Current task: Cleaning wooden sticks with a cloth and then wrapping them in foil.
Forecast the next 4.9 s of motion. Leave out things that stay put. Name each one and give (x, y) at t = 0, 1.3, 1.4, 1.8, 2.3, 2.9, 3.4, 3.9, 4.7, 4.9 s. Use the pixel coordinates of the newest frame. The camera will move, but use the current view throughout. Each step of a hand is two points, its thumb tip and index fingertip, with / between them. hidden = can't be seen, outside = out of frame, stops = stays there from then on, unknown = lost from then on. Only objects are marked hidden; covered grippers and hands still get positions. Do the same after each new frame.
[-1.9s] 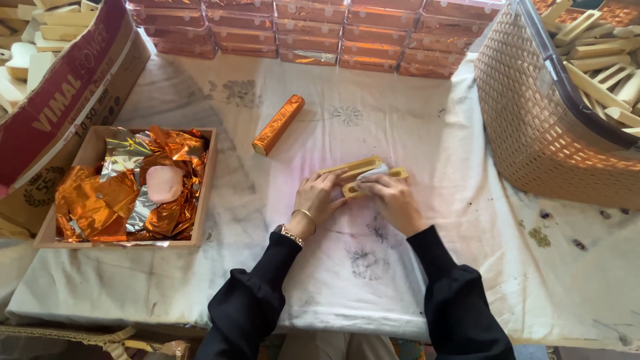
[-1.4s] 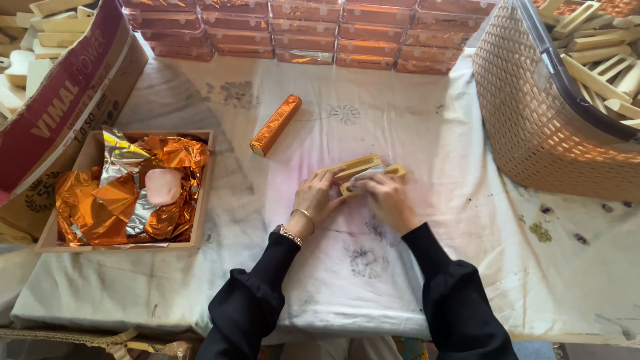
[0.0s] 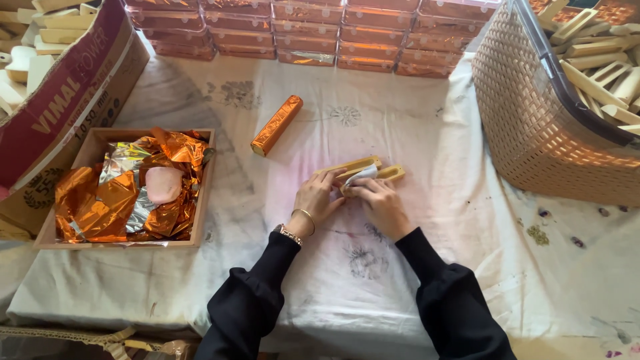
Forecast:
white cloth: (359, 177) (376, 171) (390, 167) (368, 177) (368, 176) (376, 173) (371, 175) (380, 173) (363, 169) (363, 169)
right hand: (363, 198)/(350, 189) (375, 188)/(362, 182) (390, 179)/(382, 173) (364, 192)/(355, 186) (367, 194)/(357, 188) (371, 192)/(362, 185) (368, 192)/(359, 186) (382, 190)/(368, 183) (368, 196)/(350, 182) (365, 194)/(352, 183)

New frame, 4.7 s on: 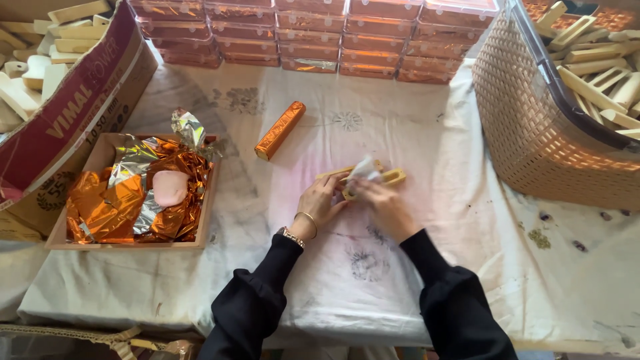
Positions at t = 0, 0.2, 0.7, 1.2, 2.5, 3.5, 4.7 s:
right hand: (369, 198)/(351, 185) (367, 196)/(353, 186) (371, 195)/(357, 185) (370, 198)/(359, 190) (371, 200)/(356, 189) (373, 194)/(365, 186) (368, 199)/(357, 190)

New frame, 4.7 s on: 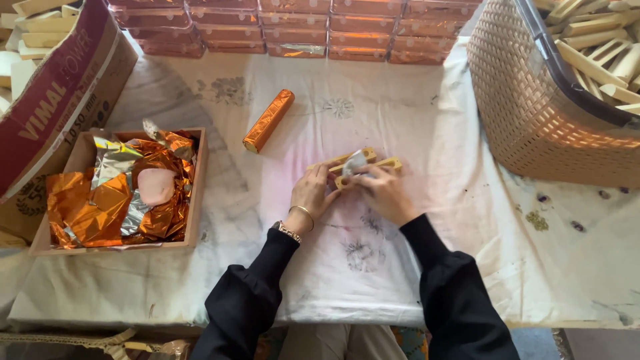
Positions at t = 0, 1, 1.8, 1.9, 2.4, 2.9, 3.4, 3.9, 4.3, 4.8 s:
white cloth: (353, 164) (404, 149) (362, 174) (383, 163) (381, 163) (375, 164) (370, 166) (365, 169) (352, 173) (351, 171)
slotted wooden stick: (369, 173) (397, 151) (405, 154) stops
slotted wooden stick: (344, 162) (356, 171) (361, 178) stops
right hand: (361, 188)/(350, 180) (405, 161)/(403, 146) (369, 182)/(357, 170) (386, 175)/(377, 164) (380, 177)/(372, 169) (377, 181)/(368, 173) (373, 184)/(363, 175) (373, 186)/(358, 177) (357, 193)/(344, 184) (356, 193)/(343, 184)

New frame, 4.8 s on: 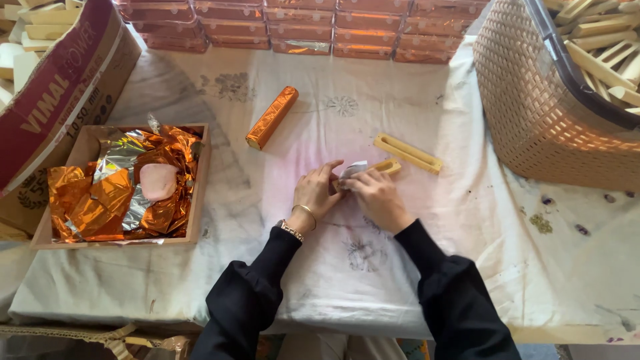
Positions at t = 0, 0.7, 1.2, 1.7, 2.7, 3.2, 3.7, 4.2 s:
white cloth: (353, 170) (382, 161) (378, 162) (373, 163) (381, 158) stops
right hand: (358, 191)/(345, 183) (385, 178)/(373, 168) (381, 179)/(370, 169) (375, 181)/(365, 169) (390, 176)/(376, 166) stops

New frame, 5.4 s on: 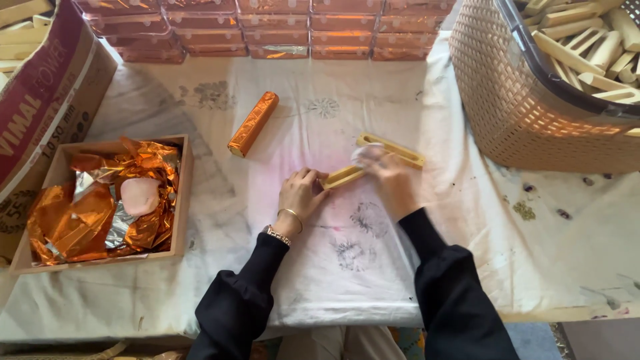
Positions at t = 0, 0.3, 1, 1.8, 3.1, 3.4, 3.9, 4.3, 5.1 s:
white cloth: (366, 155) (359, 159) (364, 160) (355, 168) (353, 184) (353, 184) (353, 184) (339, 177) (362, 173)
left hand: (326, 192)/(323, 178) (328, 191)/(323, 178) (335, 186)/(331, 170) (333, 190)/(325, 181) (328, 184)/(334, 168) (326, 186)/(334, 168) (325, 188)/(332, 167) (330, 185)/(330, 166) (327, 194)/(320, 160)
right hand: (374, 174)/(360, 161) (371, 176)/(354, 163) (367, 170)/(360, 156) (360, 185)/(344, 173) (287, 322)/(261, 258) (306, 353)/(257, 289) (305, 350)/(262, 289) (334, 199)/(337, 166) (374, 178)/(360, 156)

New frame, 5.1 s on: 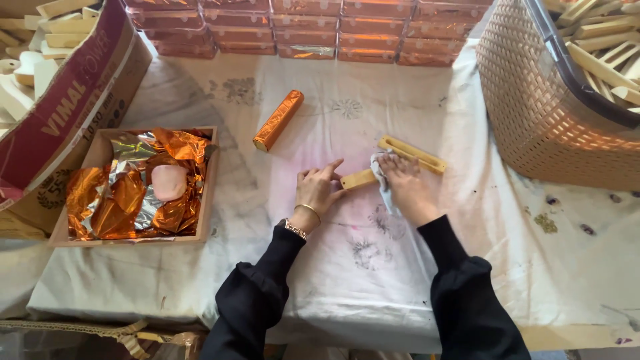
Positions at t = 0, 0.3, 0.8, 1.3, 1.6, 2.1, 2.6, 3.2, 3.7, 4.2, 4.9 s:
white cloth: (381, 175) (351, 173) (349, 174) (353, 169) (380, 163) (348, 174) (349, 170) (392, 159) (361, 174) (358, 176) (393, 160)
left hand: (345, 193)/(341, 160) (342, 192)/(340, 160) (343, 192)/(341, 160) (342, 190)/(343, 160) (345, 193)/(344, 164) (341, 193)/(341, 155) (344, 192)/(342, 163) (346, 191)/(344, 178) stops
right hand: (393, 180)/(380, 158) (357, 195)/(345, 174) (359, 194)/(344, 176) (362, 188)/(347, 172) (385, 181)/(374, 164) (358, 200)/(345, 181) (364, 192)/(345, 176) (399, 177)/(385, 165) (372, 185)/(363, 174) (360, 191)/(352, 180) (393, 174)/(386, 163)

